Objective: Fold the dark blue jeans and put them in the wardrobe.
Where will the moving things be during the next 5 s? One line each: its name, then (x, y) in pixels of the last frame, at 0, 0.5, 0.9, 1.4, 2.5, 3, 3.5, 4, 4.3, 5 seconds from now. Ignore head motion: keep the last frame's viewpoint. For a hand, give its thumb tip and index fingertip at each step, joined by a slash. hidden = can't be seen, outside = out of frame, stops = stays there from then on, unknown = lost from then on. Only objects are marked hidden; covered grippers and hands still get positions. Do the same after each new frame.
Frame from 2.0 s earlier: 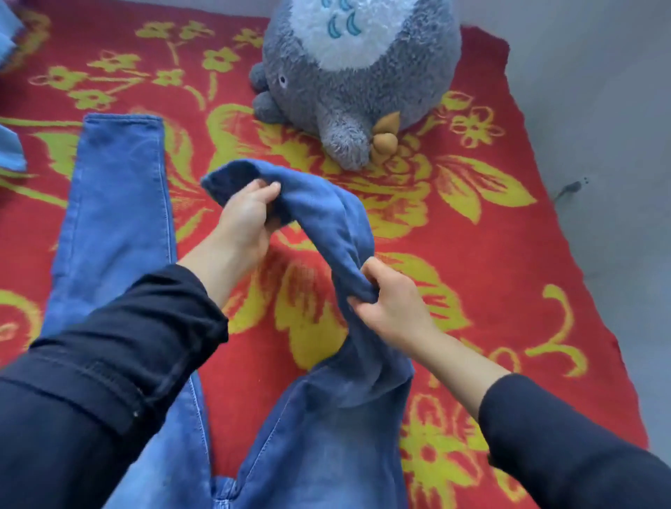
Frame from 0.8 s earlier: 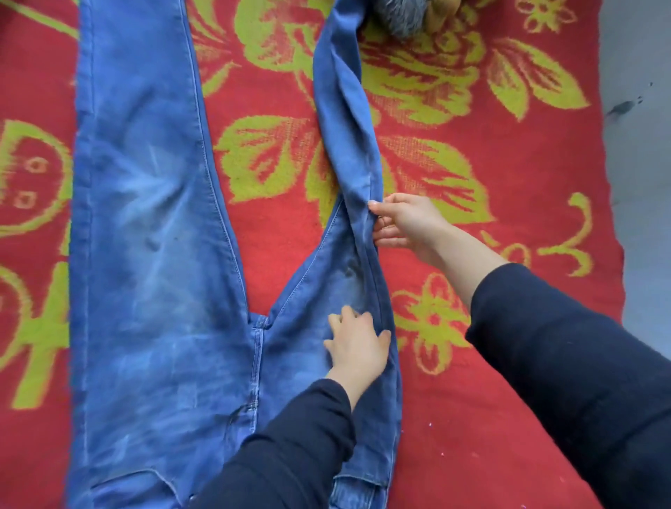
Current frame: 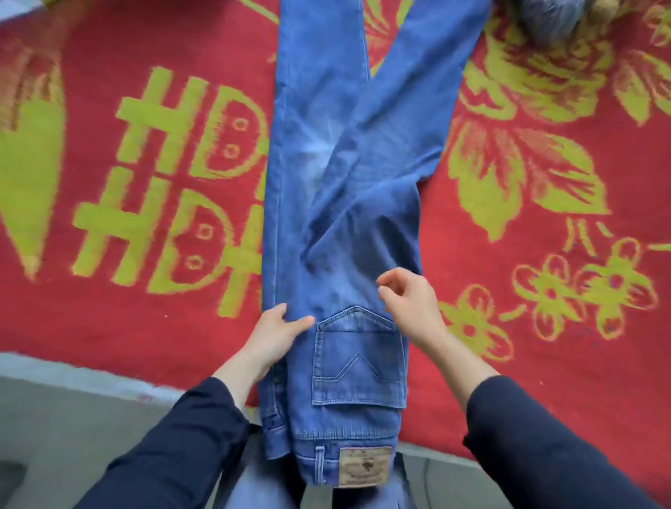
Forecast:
dark blue jeans: (351, 231) (340, 237) (330, 222) (344, 197) (324, 167) (325, 126) (329, 157) (324, 181) (331, 202) (346, 306)
left hand: (311, 317)/(309, 319) (275, 335)/(271, 327) (283, 275)/(272, 267) (315, 191)/(316, 196) (258, 83)/(225, 48) (255, 71)/(226, 40) (260, 80)/(231, 45) (301, 212)/(268, 173) (286, 296)/(261, 253) (291, 491)/(261, 426)
right hand: (383, 293)/(375, 288) (363, 312)/(361, 293) (375, 229)/(368, 220) (343, 120)/(363, 123) (329, 17)/(349, 22) outside (297, 49)/(306, 28) (333, 212)/(350, 178) (348, 299)/(368, 260) (385, 469)/(397, 473)

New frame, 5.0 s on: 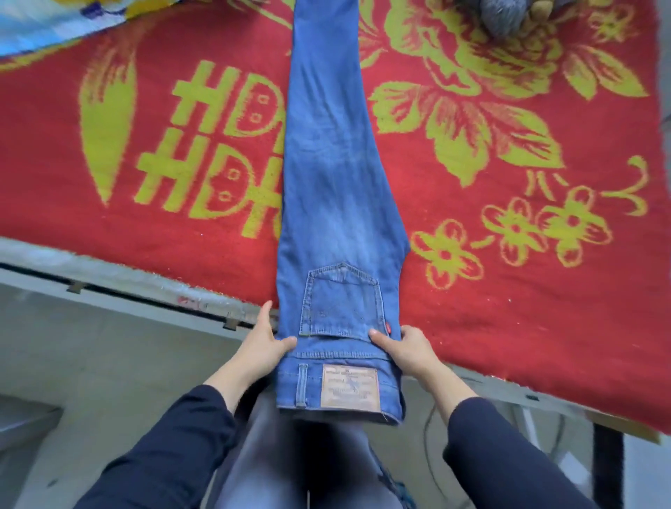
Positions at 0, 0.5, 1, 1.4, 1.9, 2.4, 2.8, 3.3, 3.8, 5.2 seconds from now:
dark blue jeans: (338, 205) (346, 180) (320, 100) (325, 57) (323, 56) (329, 65) (340, 132) (330, 86) (331, 128) hidden
left hand: (295, 341)/(273, 302) (298, 242)/(304, 245) (274, 93)/(288, 113) outside/(294, 19) (321, 162)/(314, 133) (314, 192)/(320, 169) (328, 250)/(312, 257) (310, 107)/(303, 118) (321, 139)/(307, 128) outside
right hand: (369, 333)/(379, 343) (409, 258)/(405, 263) (381, 106)/(369, 130) (380, 14)/(367, 33) (346, 159)/(353, 132) (362, 188)/(352, 168) (383, 253)/(399, 241) (367, 114)/(380, 113) (346, 151)/(353, 127) outside/(102, 478)

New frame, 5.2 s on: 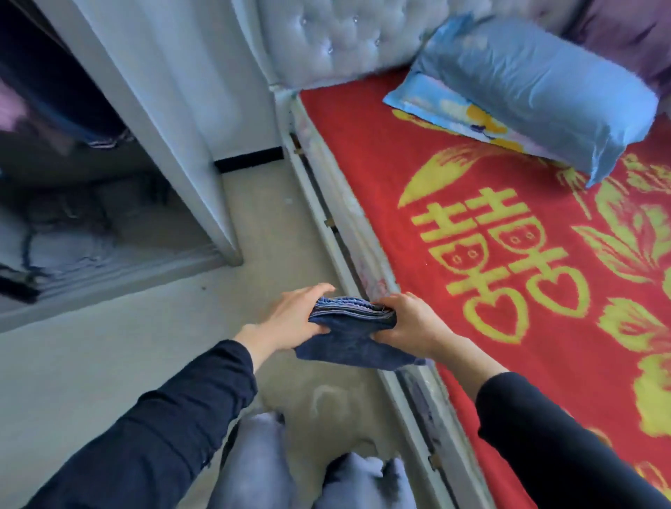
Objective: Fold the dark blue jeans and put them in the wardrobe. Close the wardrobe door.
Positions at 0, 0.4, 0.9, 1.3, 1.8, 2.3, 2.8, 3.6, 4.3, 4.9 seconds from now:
dark blue jeans: (352, 334) outside outside (8, 225) (84, 230) (103, 230) (45, 221) stops
left hand: (329, 328)/(334, 294) (93, 283)/(95, 260) (11, 251)/(16, 235) (68, 245)/(71, 233) (113, 244)/(112, 228) (122, 255)/(129, 238) (80, 255)/(76, 240) outside outside outside
right hand: (375, 334)/(371, 314) (132, 279)/(138, 269) (46, 244)/(53, 235) (91, 235)/(92, 230) (143, 236)/(134, 224) (162, 244)/(149, 235) (106, 248)/(105, 232) outside outside outside

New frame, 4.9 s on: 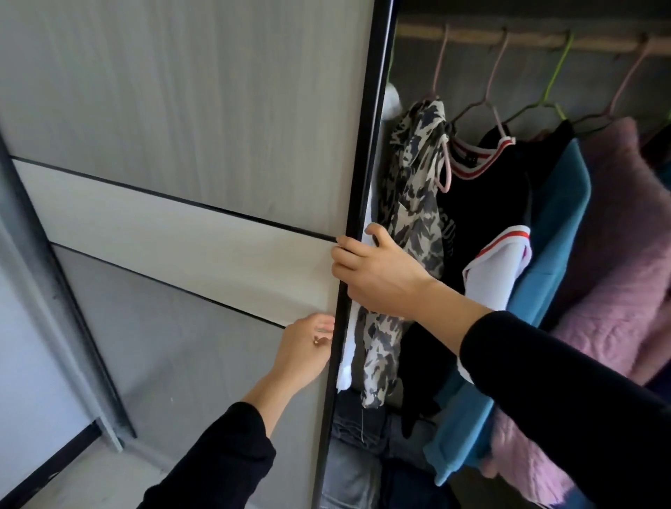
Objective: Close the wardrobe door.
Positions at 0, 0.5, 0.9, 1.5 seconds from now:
grey sliding wardrobe door: (194, 247) (304, 275) (410, 282) (525, 308)
left hand: (319, 338)/(338, 322) (397, 319)/(380, 236) (492, 354)/(500, 269) (591, 370)/(624, 265)
right hand: (352, 279)/(350, 273) (485, 319)/(497, 316) (583, 285)/(600, 217) outside

